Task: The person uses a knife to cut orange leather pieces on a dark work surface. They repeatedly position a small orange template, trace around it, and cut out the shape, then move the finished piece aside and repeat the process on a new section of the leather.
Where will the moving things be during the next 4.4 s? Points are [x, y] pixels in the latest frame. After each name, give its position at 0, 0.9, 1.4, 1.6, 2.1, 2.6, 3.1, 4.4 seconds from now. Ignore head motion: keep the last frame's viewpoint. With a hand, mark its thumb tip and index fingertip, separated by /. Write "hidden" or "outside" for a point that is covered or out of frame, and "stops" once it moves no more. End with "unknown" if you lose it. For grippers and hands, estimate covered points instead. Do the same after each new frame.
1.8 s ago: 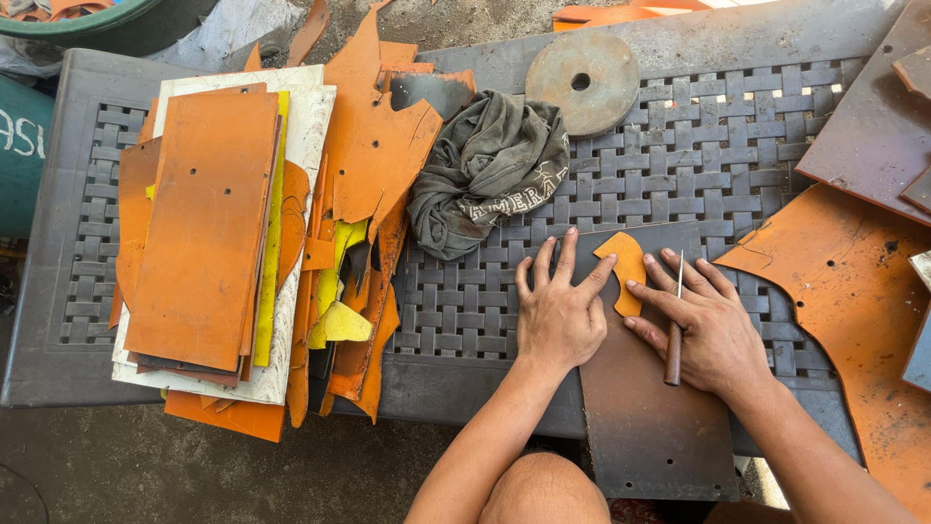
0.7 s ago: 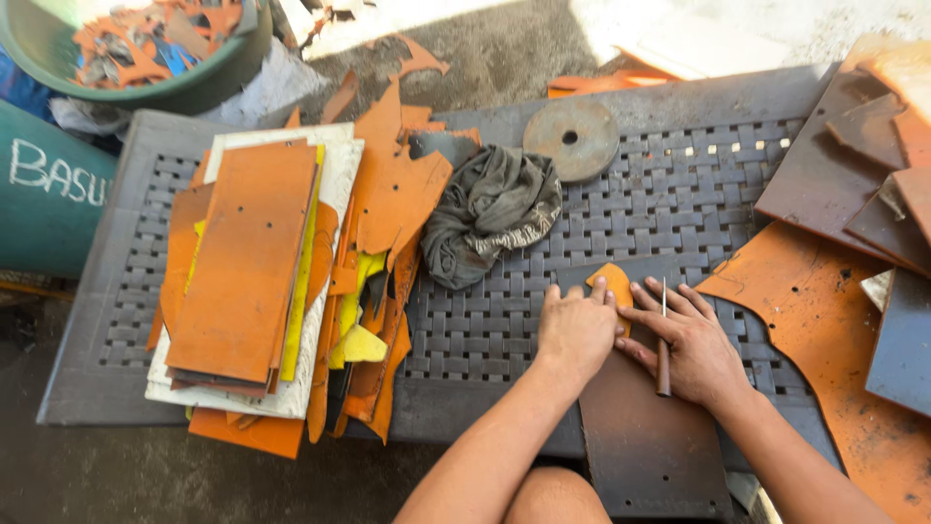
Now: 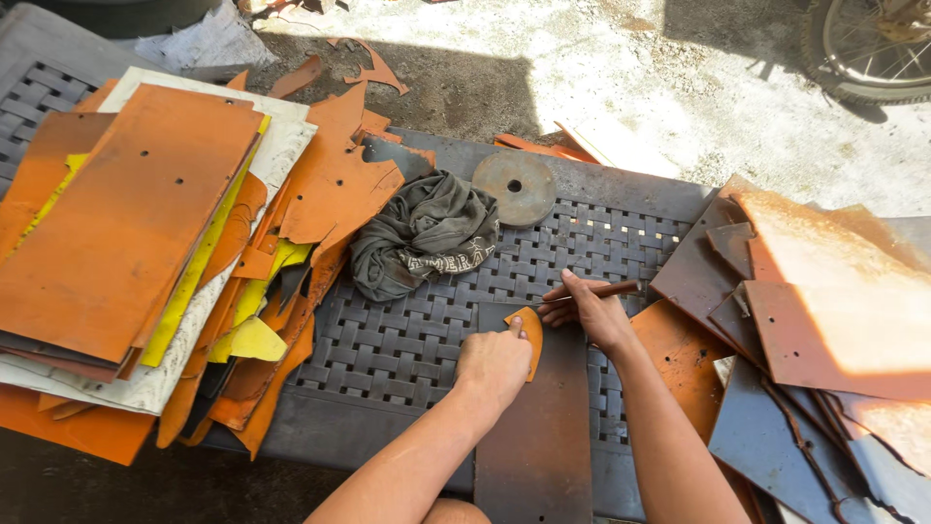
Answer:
small curved orange template: [531, 338] [538, 342] [542, 344] [543, 376] [538, 343] [533, 312] [528, 351] [537, 347]
wooden-handled pointed scribing knife: [594, 293] [591, 337] [612, 446] [553, 454] [535, 454] [689, 434] [540, 294] [541, 270]
left hand: [515, 352]/[513, 346] [523, 354]/[517, 351] [524, 365]/[520, 363] [527, 362]/[530, 355] [542, 354]/[544, 354] [542, 362]/[549, 358] [570, 390]/[555, 372] [559, 376]/[540, 351]
right hand: [569, 271]/[550, 297] [565, 313]/[559, 328] [587, 404]/[566, 405] [540, 422]/[534, 402] [515, 412]/[524, 396] [666, 381]/[644, 365] [503, 301]/[528, 322] [507, 267]/[515, 290]

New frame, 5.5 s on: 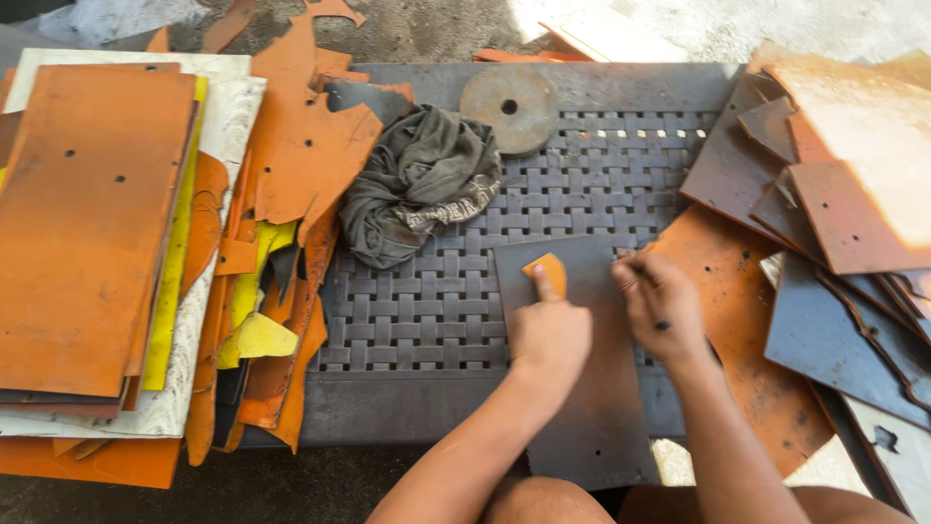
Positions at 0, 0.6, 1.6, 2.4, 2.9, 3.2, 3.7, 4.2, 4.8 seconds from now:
small curved orange template: [551, 277] [531, 324] [585, 273] [582, 274] stops
wooden-handled pointed scribing knife: [649, 295] [615, 322] [609, 320] [608, 320] [603, 318] stops
dark brown rectangular sheet: [596, 364] [558, 364] [560, 367] [559, 368] [553, 366] [551, 370] stops
left hand: [568, 328]/[559, 326] [503, 327]/[499, 312] [569, 290]/[577, 265] [562, 286]/[575, 266] [558, 286]/[571, 265] [555, 288]/[570, 266] [543, 287]/[570, 267] [541, 288]/[566, 268] [568, 306]/[566, 265]
right hand: [612, 265]/[615, 258] [595, 301]/[600, 289] [583, 318]/[590, 285] [582, 319]/[589, 286] [577, 319]/[586, 286] [578, 321]/[586, 286] [576, 321]/[585, 287] stops

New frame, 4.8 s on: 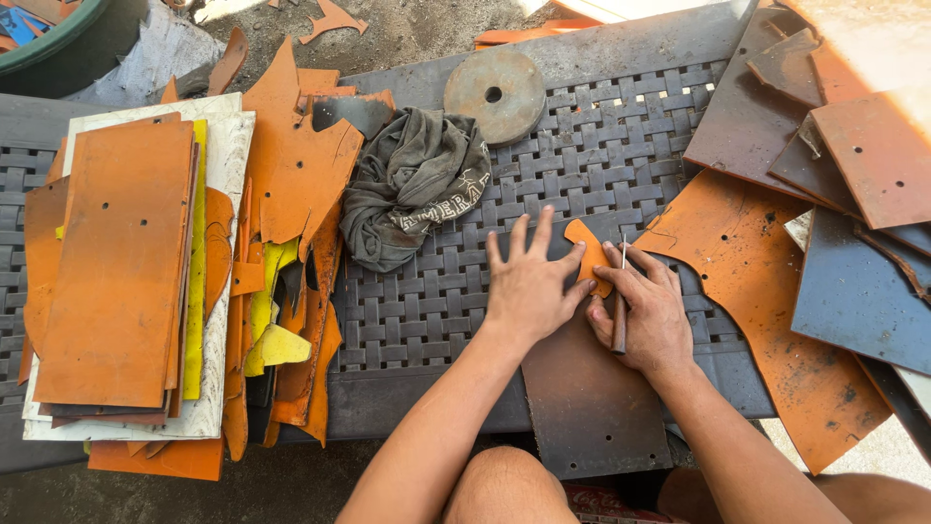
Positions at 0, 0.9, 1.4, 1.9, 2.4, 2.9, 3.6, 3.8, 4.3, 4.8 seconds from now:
small curved orange template: [592, 256] [599, 252] [600, 250] [598, 250] [610, 276] [613, 283] [577, 227] [576, 230] [594, 280] [593, 277]
wooden-handled pointed scribing knife: [621, 298] [654, 201] [651, 219] [632, 319] [665, 339] [656, 337] [643, 332] [780, 303] [590, 207] [572, 222]
left hand: [587, 290]/[583, 248] [574, 286]/[583, 250] [579, 279]/[581, 260] [583, 281]/[579, 269] [592, 264]/[594, 266] [590, 276]/[593, 274] [595, 271]/[599, 269] [594, 274]/[599, 271] [646, 319]/[627, 304] [647, 313]/[627, 303]
right hand: [593, 308]/[600, 267] [621, 188]/[606, 210] [613, 209]/[605, 225] [616, 289]/[625, 305] [629, 308]/[609, 313] [616, 303]/[601, 310] [618, 306]/[618, 320] [731, 250]/[728, 271] [545, 226]/[566, 251] [540, 242]/[565, 263]

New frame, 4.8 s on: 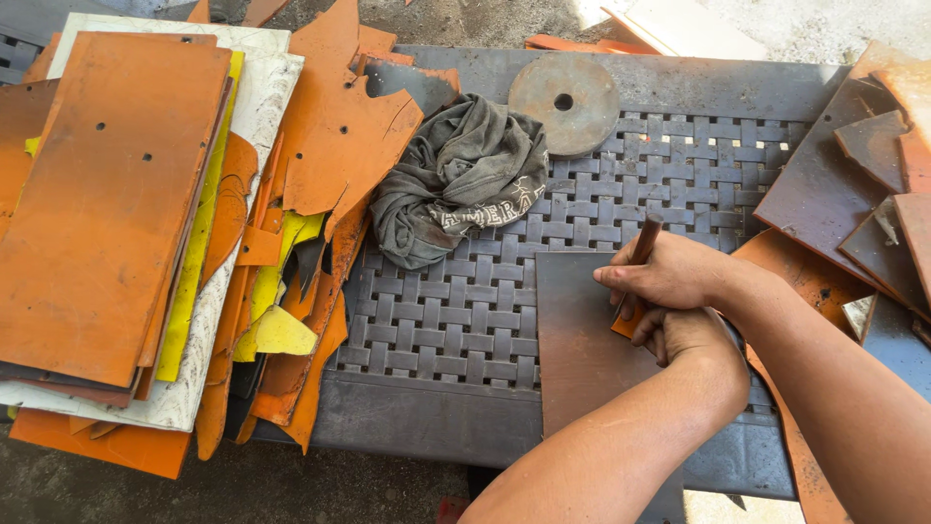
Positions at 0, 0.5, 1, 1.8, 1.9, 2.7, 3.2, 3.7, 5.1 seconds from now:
small curved orange template: [630, 316] [631, 318] [634, 306] [617, 323] [602, 366] [593, 391] [574, 374] [576, 377] [586, 378]
wooden-handled pointed scribing knife: [637, 259] [603, 284] [646, 219] [806, 347] [798, 430] [751, 449] [696, 469] [697, 456] [654, 442]
dark brown rectangular sheet: [592, 371] [592, 371] [592, 371] [592, 371] [592, 371] [592, 371] [600, 382] [599, 385] [605, 335]
left hand: [684, 366]/[663, 351] [678, 362]/[659, 347] [663, 358]/[648, 344] [616, 392]/[607, 386] [599, 424]/[584, 397] [621, 429]/[582, 369] [600, 406]/[559, 367] [600, 400]/[564, 367] [606, 411]/[558, 369]
right hand: [598, 273]/[618, 300] [572, 280]/[610, 277] [602, 220]/[626, 253] [759, 333]/[747, 315] [756, 423]/[761, 412] [709, 438]/[731, 437] [667, 482]/[670, 412] [665, 472]/[671, 412] [655, 501]/[632, 392]

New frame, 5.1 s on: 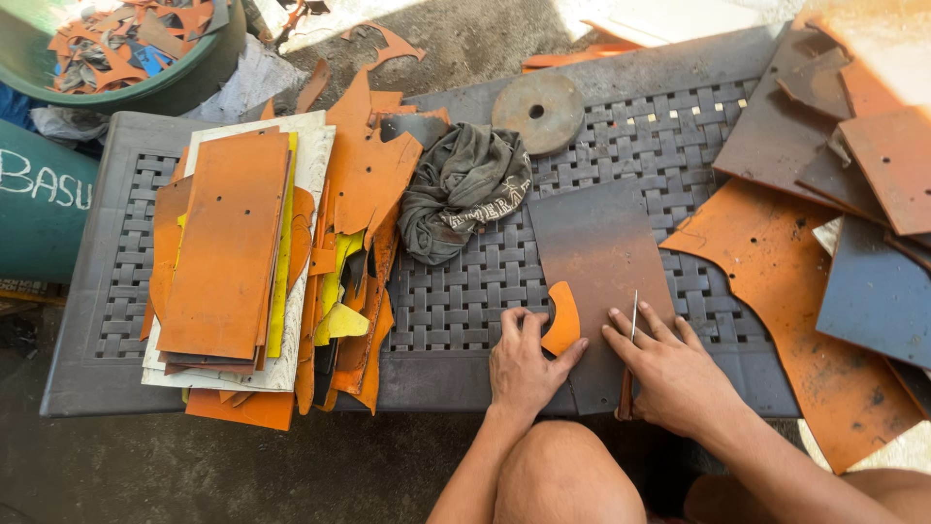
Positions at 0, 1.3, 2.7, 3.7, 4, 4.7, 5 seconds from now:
small curved orange template: [563, 319] [565, 295] [561, 297] [561, 298] [561, 300] [569, 291] [568, 290]
wooden-handled pointed scribing knife: [628, 364] [596, 328] [594, 328] [594, 330] [593, 331] [625, 226] [617, 227]
dark brown rectangular sheet: [605, 297] [590, 291] [584, 288] [581, 286] [580, 289] [591, 290] [591, 290]
left hand: [582, 342]/[541, 315] [552, 321]/[552, 287] [533, 319]/[553, 291] [535, 320]/[552, 292] [554, 328]/[549, 292] [550, 315]/[550, 302] [546, 321]/[550, 301]
right hand: [635, 411]/[606, 326] [560, 345]/[570, 298] [558, 346]/[569, 300] [558, 347]/[570, 301] [559, 346]/[570, 303] [594, 219]/[587, 245] [588, 221]/[584, 248]

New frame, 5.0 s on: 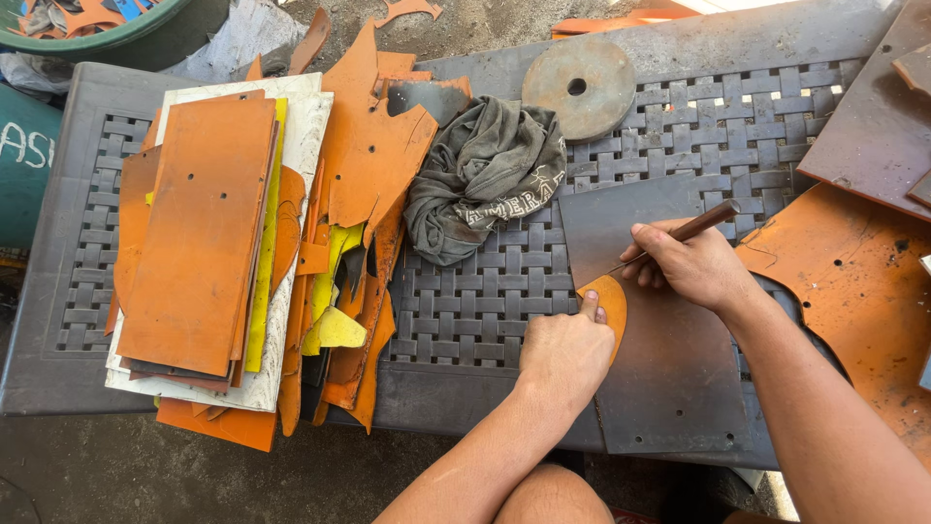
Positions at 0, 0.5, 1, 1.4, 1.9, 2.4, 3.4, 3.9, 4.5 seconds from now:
small curved orange template: [611, 309] [608, 309] [608, 309] [599, 300] [588, 288] [592, 289] [622, 355] stops
wooden-handled pointed scribing knife: [675, 236] [682, 279] [694, 426] [616, 460] [641, 455] [623, 457] [630, 286] [619, 291] [627, 287]
left hand: [584, 345]/[587, 319] [580, 346]/[586, 315] [590, 343]/[586, 342] [626, 321]/[630, 320] [619, 341]/[626, 336] [607, 351]/[620, 339] [650, 349]/[655, 364] [654, 353]/[662, 370] [656, 359]/[661, 372]
right hand: [639, 227]/[631, 258] [644, 258]/[632, 278] [657, 380]/[633, 391] [591, 414]/[595, 392] [604, 409]/[612, 398] [592, 415]/[601, 392] [584, 300]/[605, 332] [572, 309]/[599, 338] [577, 310]/[602, 337]

